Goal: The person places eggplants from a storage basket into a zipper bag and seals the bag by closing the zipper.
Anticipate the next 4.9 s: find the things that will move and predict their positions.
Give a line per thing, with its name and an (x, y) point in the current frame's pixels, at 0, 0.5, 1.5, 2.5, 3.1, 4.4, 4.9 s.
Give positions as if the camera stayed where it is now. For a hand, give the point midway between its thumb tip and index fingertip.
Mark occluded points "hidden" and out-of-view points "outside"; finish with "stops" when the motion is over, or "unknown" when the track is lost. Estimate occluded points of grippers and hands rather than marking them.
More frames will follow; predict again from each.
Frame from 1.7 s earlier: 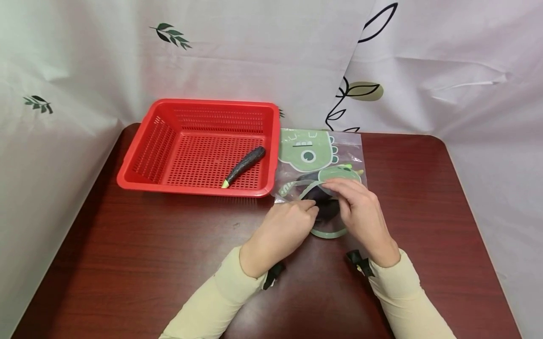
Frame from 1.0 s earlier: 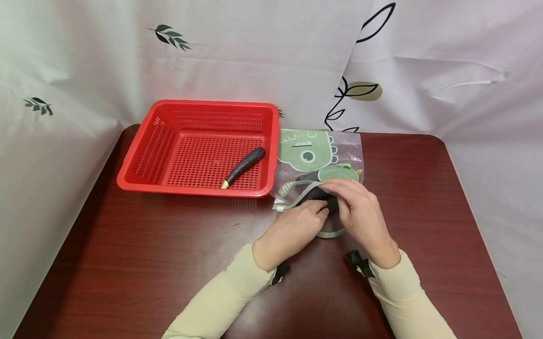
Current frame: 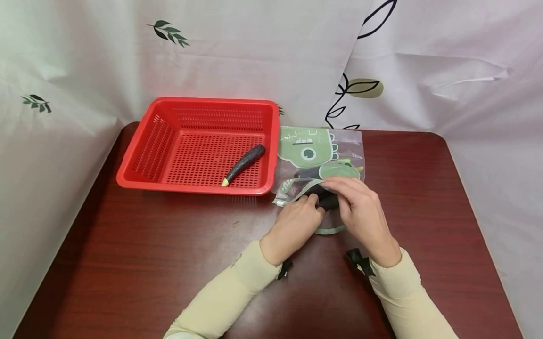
left hand: (315, 215) (313, 215) (314, 221) (284, 195) (258, 177) (237, 149) (235, 150)

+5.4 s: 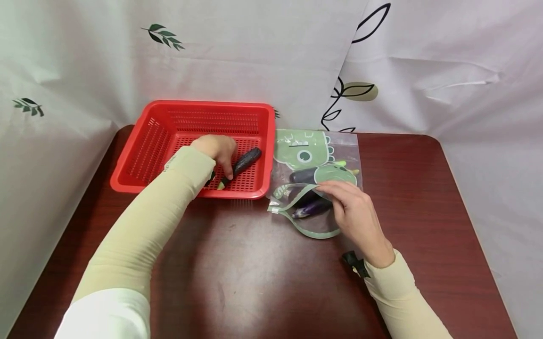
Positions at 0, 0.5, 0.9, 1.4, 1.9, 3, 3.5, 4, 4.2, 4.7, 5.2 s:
dark eggplant with green stem: (240, 166) (241, 165) (240, 166) (238, 163) (233, 152) (230, 142) (235, 142) (238, 140) (240, 140) (248, 142) (256, 147)
left hand: (224, 171) (225, 175) (223, 174) (220, 169) (214, 160) (217, 150) (224, 149) (224, 148) (227, 148) (233, 151) (241, 157)

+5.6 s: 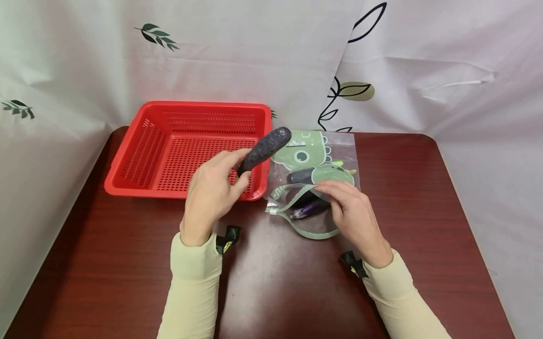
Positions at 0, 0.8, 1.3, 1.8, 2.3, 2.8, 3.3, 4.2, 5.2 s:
dark eggplant with green stem: (260, 153) (282, 178) (294, 190) (309, 206) (317, 219) (320, 221) (322, 221) (328, 223) (323, 215)
left hand: (244, 163) (263, 185) (275, 197) (292, 210) (301, 219) (301, 220) stops
right hand: (320, 191) (319, 191) (321, 192) (317, 195) (321, 192) (322, 192) (323, 200) (329, 203) (327, 207)

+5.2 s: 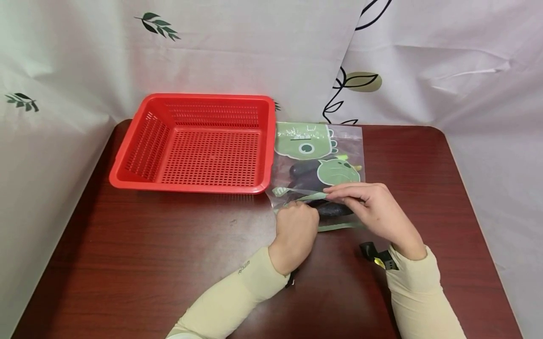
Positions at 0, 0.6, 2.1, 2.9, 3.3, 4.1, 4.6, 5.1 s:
left hand: (302, 217) (303, 217) (296, 243) (256, 224) (257, 227) (265, 219) (268, 213) (269, 214)
right hand: (331, 201) (331, 203) (331, 222) (361, 237) (350, 236) (280, 218) (274, 213) (274, 216)

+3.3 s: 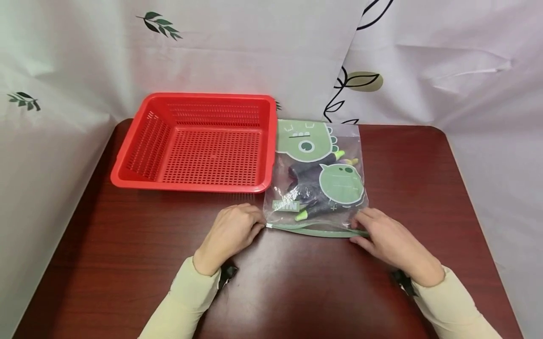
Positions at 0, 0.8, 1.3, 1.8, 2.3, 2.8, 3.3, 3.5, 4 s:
left hand: (258, 227) (265, 218) (269, 212) stops
right hand: (351, 236) (281, 217) (275, 212) (275, 215) (276, 215) (277, 215) stops

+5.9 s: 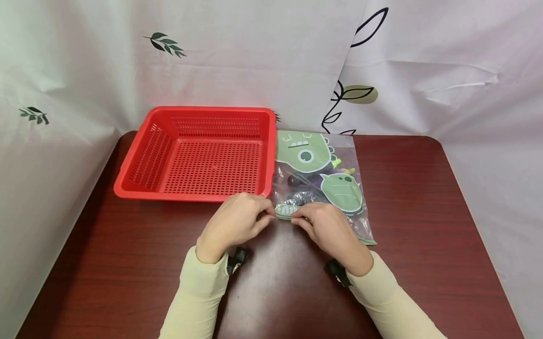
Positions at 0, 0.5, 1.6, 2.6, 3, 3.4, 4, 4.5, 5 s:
right hand: (289, 220) (290, 220) (294, 222) (297, 223) (297, 222) (299, 221) (302, 222) (304, 223) (306, 224)

